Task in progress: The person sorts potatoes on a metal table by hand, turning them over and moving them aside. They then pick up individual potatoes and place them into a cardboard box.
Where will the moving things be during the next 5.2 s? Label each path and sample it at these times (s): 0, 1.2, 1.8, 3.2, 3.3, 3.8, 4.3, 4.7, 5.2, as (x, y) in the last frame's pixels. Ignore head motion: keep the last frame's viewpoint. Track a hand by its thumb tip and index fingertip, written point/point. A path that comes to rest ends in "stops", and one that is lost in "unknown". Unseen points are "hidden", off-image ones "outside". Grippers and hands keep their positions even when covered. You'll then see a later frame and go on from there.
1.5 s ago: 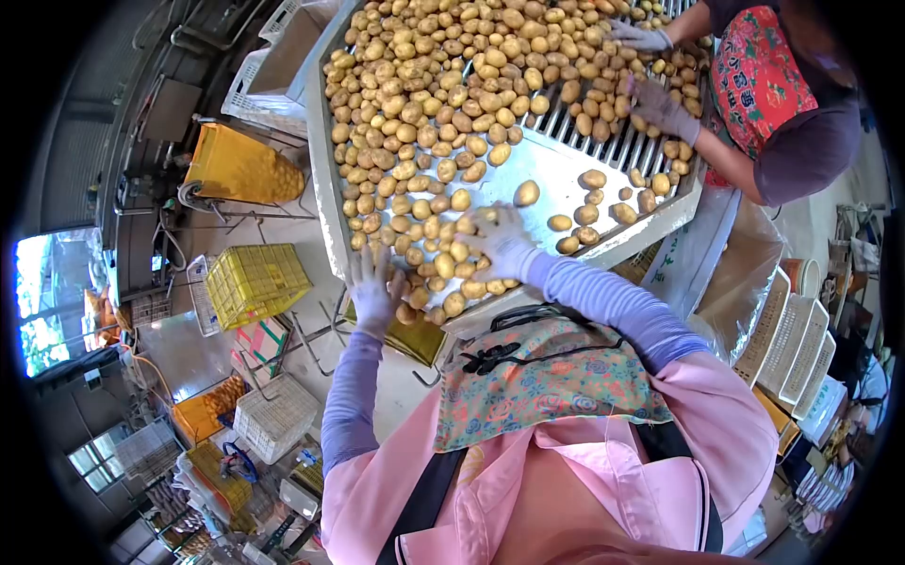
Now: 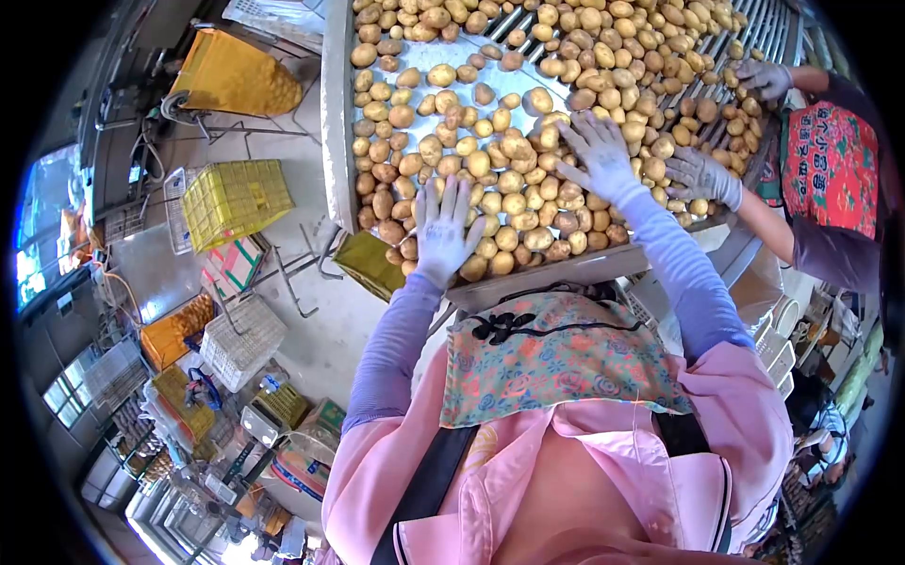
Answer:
left hand: (484, 219)/(463, 177) (450, 180)/(435, 152) (555, 172)/(546, 130) (552, 165)/(531, 126) (560, 202)/(558, 164) (418, 240)/(412, 207) (492, 168)/(485, 133) (570, 217)/(574, 185) (449, 216)/(435, 182)
right hand: (556, 161)/(553, 122) (472, 272)/(458, 250) (617, 168)/(632, 144) (619, 105)/(627, 84) (616, 135)/(622, 101) (505, 252)/(494, 209) (663, 169)/(672, 147) (631, 202)/(649, 166) (509, 262)/(508, 203)

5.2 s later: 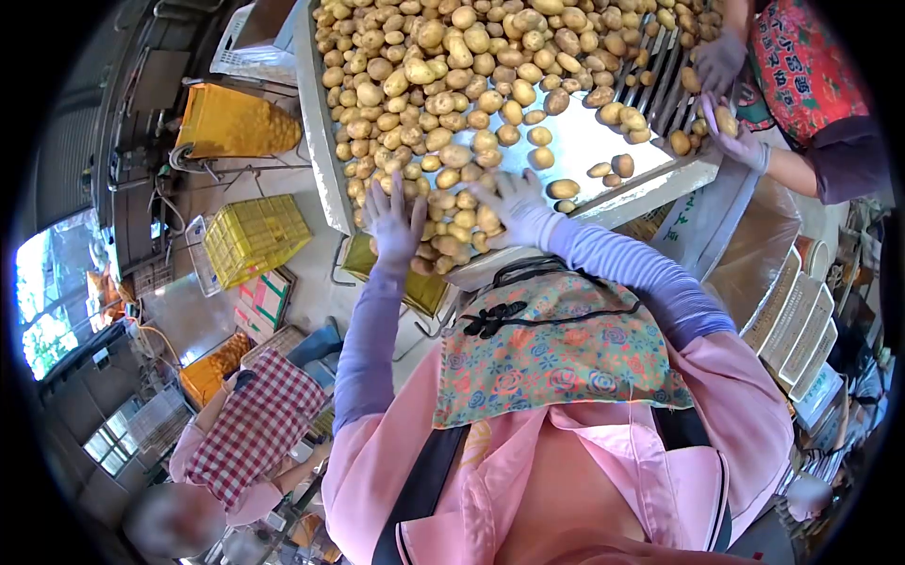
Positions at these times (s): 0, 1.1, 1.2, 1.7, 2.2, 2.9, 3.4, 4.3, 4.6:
large blemished yellow potato: hidden hidden hidden (481, 136) (543, 165) (605, 232) (721, 303) hidden hidden
left hand: (430, 200)/(411, 171) (504, 178)/(497, 150) (493, 166)/(488, 143) (491, 140)/(473, 115) (529, 172)/(531, 143) (602, 220)/(597, 178) (501, 172)/(467, 139) (490, 270)/(488, 237) (492, 244)/(455, 212)
right hand: (496, 234)/(482, 176) (493, 53)/(486, 35) (485, 40)/(477, 19) (532, 127)/(518, 108) (570, 158)/(558, 137) (639, 250)/(642, 203) (753, 288)/(732, 250) (587, 234)/(571, 194) (512, 245)/(502, 217)

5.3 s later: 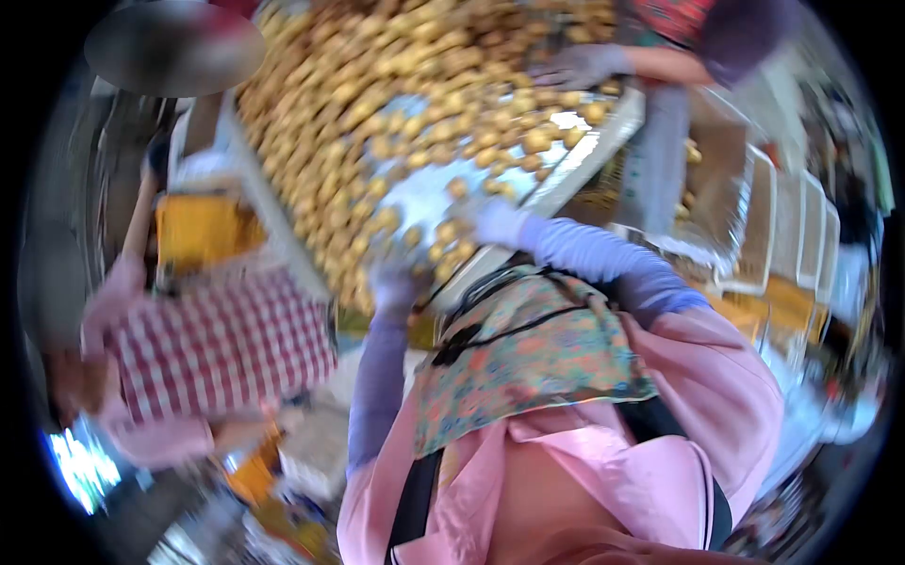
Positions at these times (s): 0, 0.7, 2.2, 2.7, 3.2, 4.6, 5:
yellow potato: hidden hidden hidden hidden hidden (583, 115) (652, 138)
left hand: (422, 265)/(420, 246) (414, 191)/(384, 172) (367, 238)/(352, 216) (396, 243)/(382, 215) (426, 191)/(410, 167) (413, 216)/(404, 183) (436, 194)/(421, 178)
right hand: (462, 230)/(452, 217) (715, 299)/(736, 306) (422, 214)/(402, 191) (415, 90)/(417, 64) (493, 168)/(474, 139) (574, 128)/(578, 114) (527, 137)/(517, 103)

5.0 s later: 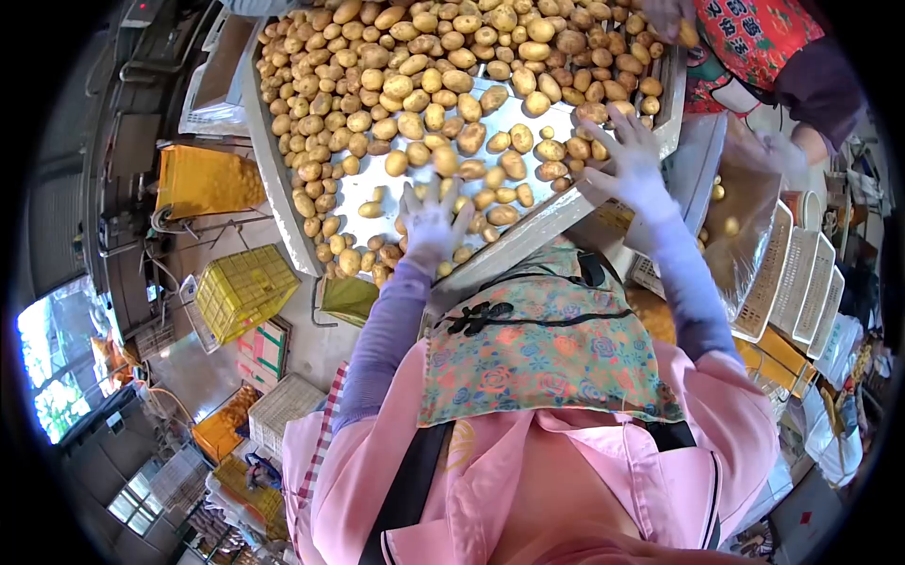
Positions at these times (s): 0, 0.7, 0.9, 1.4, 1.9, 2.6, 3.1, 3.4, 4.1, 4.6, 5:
left hand: (463, 203)/(447, 177) (399, 176)/(374, 148) (452, 118)/(413, 96) (400, 257)/(390, 228) (447, 210)/(435, 182) (397, 187)/(362, 177) (389, 277)/(380, 260) (401, 217)/(390, 200) (445, 257)/(433, 218) (424, 184)/(395, 162) (403, 268)/(391, 244)
right hand: (589, 165)/(589, 121) (542, 39)/(547, 19) (493, 47)/(505, 19) (498, 221)/(473, 173) (478, 171)/(468, 158) (454, 249)/(429, 234) (453, 250)/(413, 235) (432, 279)/(422, 274) (449, 158)/(433, 145) (722, 189)/(744, 174) (529, 193)/(538, 164)

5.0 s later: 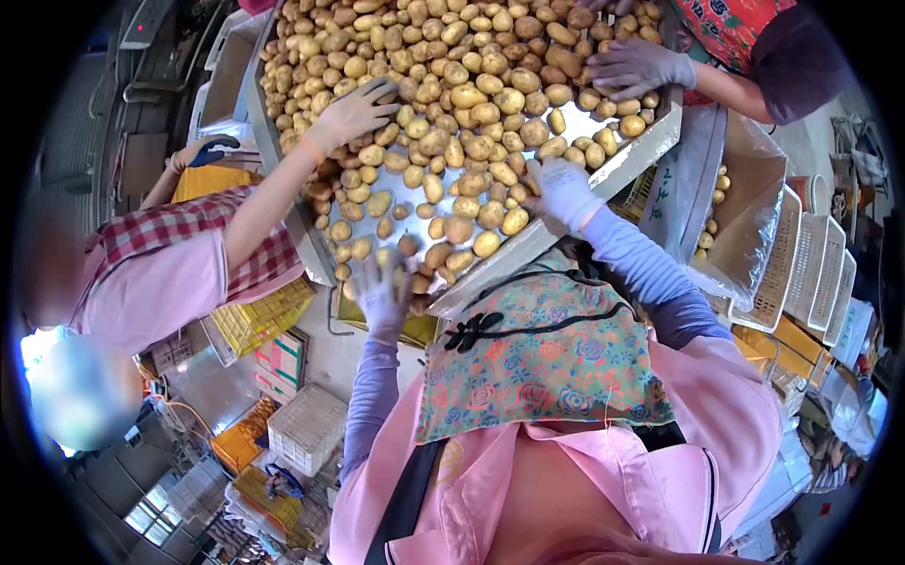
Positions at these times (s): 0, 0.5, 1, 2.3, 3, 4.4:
large oval yellow potato: (534, 184) (580, 165) (616, 188) (598, 204) hidden hidden
left hand: (412, 272)/(399, 249) (468, 182)/(453, 146) (475, 196)/(452, 157) (476, 203)/(452, 166) (399, 221)/(373, 206) (412, 190)/(380, 170)
right hand: (530, 192)/(537, 163) (616, 137)/(575, 126) (608, 207)/(616, 153) (625, 186)/(600, 165) (480, 206)/(472, 183) (437, 276)/(421, 274)

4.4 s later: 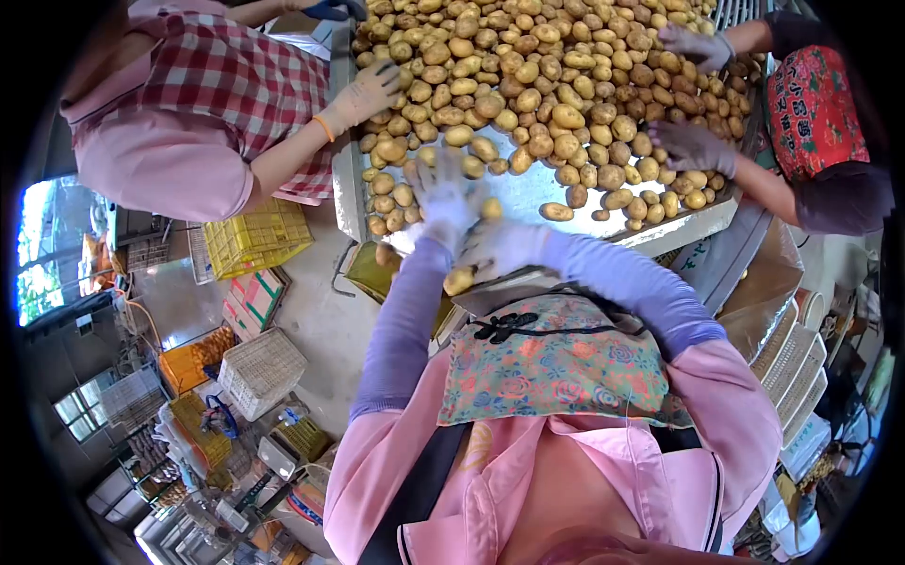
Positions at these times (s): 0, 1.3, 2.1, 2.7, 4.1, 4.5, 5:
left hand: (481, 179)/(456, 148) (492, 234)/(487, 204) (459, 265)/(451, 240) (482, 161)/(463, 129) (509, 256)/(508, 232) (431, 196)/(416, 165) (547, 194)/(538, 159)
right hand: (479, 273)/(462, 265) (516, 260)/(495, 248) (538, 255)/(521, 210) (575, 141)/(571, 105) (601, 225)/(608, 163) (483, 270)/(455, 242) (549, 155)/(545, 105)

